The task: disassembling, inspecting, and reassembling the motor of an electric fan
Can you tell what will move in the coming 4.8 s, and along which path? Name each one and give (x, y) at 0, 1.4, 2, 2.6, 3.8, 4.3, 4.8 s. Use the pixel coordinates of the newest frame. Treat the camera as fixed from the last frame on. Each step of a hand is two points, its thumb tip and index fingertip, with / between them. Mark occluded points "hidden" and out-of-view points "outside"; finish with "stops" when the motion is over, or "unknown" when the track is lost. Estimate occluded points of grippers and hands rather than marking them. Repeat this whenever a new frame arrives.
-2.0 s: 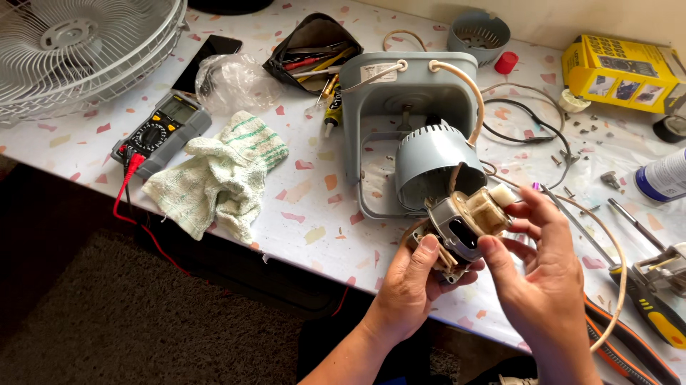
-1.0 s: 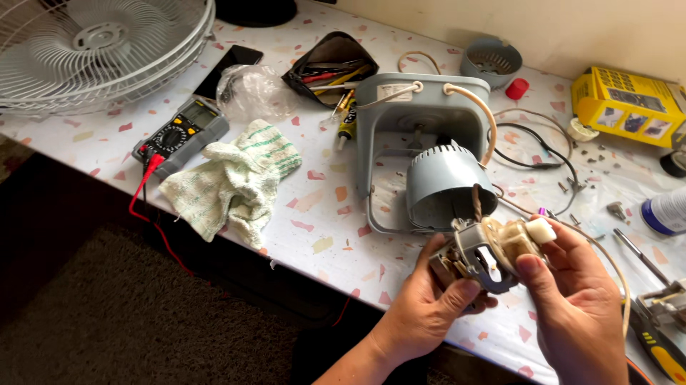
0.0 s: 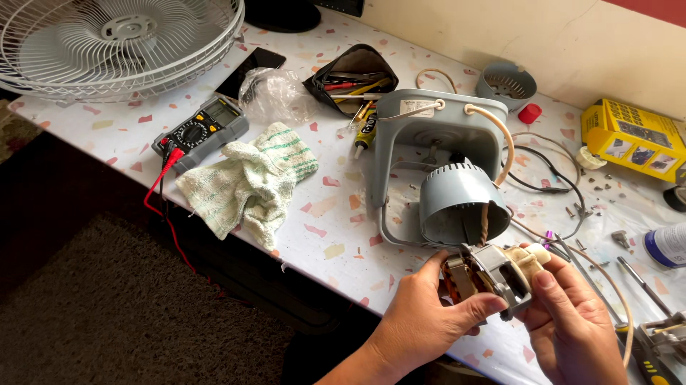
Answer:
left hand: (503, 299)/(483, 275) (491, 284)/(443, 277) (496, 325)/(434, 250) (510, 333)/(441, 265) (509, 328)/(454, 248) (496, 323)/(456, 252) (492, 317)/(457, 251)
right hand: (543, 277)/(528, 249) (528, 275)/(513, 258) (535, 290)/(512, 251) (511, 292)/(493, 250) (529, 292)/(517, 246) (524, 283)/(525, 243) (521, 276)/(521, 244)

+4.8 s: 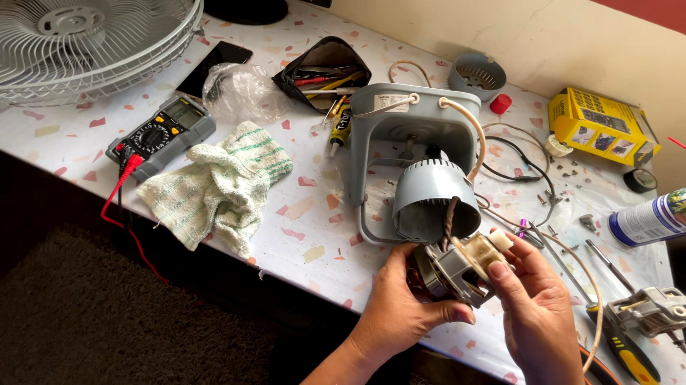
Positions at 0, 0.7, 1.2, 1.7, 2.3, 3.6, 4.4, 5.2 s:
left hand: (473, 314)/(436, 248) (473, 312)/(439, 247) (473, 313)/(433, 245) (477, 315)/(434, 246) (481, 322)/(442, 250) (475, 320)/(439, 242) (471, 319)/(438, 240) (476, 321)/(445, 236)
right hand: (499, 268)/(498, 236) (489, 266)/(497, 234) (493, 266)/(500, 236) (492, 262)/(497, 237) (486, 266)/(500, 243) (499, 277)/(510, 248) (496, 283)/(505, 242) (487, 290)/(490, 243)

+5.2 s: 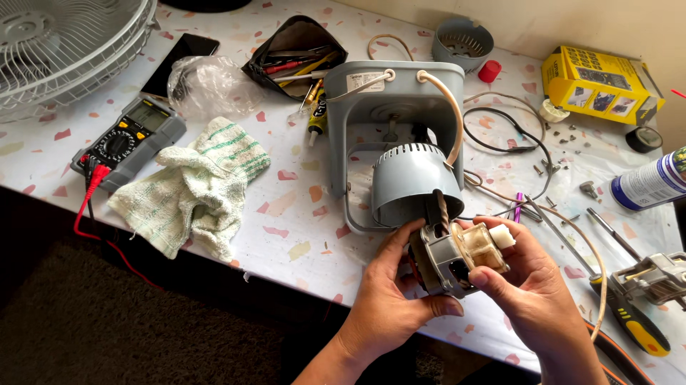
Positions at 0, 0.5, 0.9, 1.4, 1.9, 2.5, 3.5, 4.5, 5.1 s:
left hand: (464, 310)/(429, 221) (461, 308)/(426, 220) (407, 244)/(418, 224) (401, 236)/(417, 221) (396, 226)/(433, 228) (408, 222)/(441, 232) (419, 241)/(423, 224) (402, 227)/(459, 243) (406, 230)/(458, 243)
right hand: (477, 274)/(479, 223) (469, 275)/(476, 228) (455, 279)/(455, 230) (447, 300)/(457, 244) (434, 311)/(466, 246) (445, 300)/(467, 281) (464, 291)/(470, 282) (416, 313)/(414, 328) (409, 307)/(427, 313)

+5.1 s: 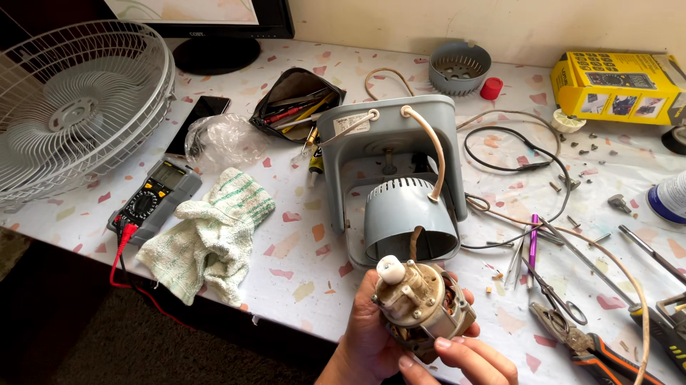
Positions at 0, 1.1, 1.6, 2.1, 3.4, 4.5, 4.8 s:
left hand: (395, 271)/(450, 282) (414, 278)/(448, 274) (397, 274)/(449, 285) (394, 266)/(441, 277) (426, 277)/(445, 270) (422, 292)/(426, 267) (422, 284)/(435, 264)
right hand: (405, 352)/(419, 361) (445, 367)/(467, 353) (420, 354)/(466, 346) (416, 344)/(408, 355) (485, 348)/(492, 333) (485, 340)/(503, 325) (513, 327)/(529, 282)

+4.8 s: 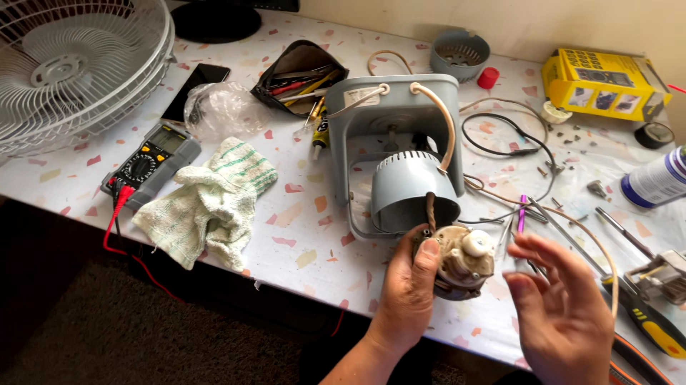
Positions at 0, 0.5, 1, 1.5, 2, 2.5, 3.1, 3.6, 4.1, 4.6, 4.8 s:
left hand: (431, 242)/(440, 228) (424, 238)/(451, 233) (409, 223)/(484, 231) (427, 222)/(463, 214) (453, 253)/(447, 223) (419, 238)/(422, 202) (367, 238)/(418, 214) (372, 248)/(425, 220) (390, 257)/(426, 224) (371, 248)/(429, 226) (382, 251)/(430, 225)
right hand: (512, 281)/(528, 241) (495, 290)/(515, 220) (476, 317)/(541, 258) (478, 293)/(540, 228) (470, 282)/(531, 234) (428, 273)/(483, 232) (495, 303)/(505, 281) (485, 316)/(487, 302) (494, 316)/(492, 306) (484, 319)/(481, 311) (473, 328)/(471, 308)

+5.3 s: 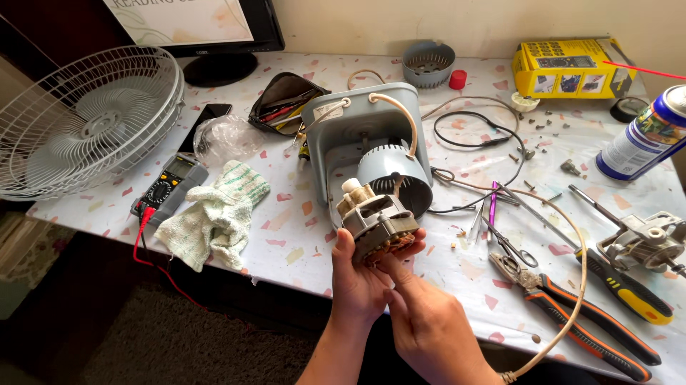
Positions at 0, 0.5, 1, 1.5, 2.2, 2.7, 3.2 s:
left hand: (343, 231)/(398, 221) (340, 235)/(396, 216) (350, 237)/(391, 215) (340, 235)/(385, 208) (360, 239)/(376, 207) (359, 238)/(381, 209) (334, 231)/(380, 209)
right hand: (393, 296)/(387, 251) (414, 294)/(403, 280) (440, 293)/(435, 283) (465, 299)/(462, 286) (501, 210)/(497, 206) (505, 204)/(512, 194) (499, 211)/(504, 205)

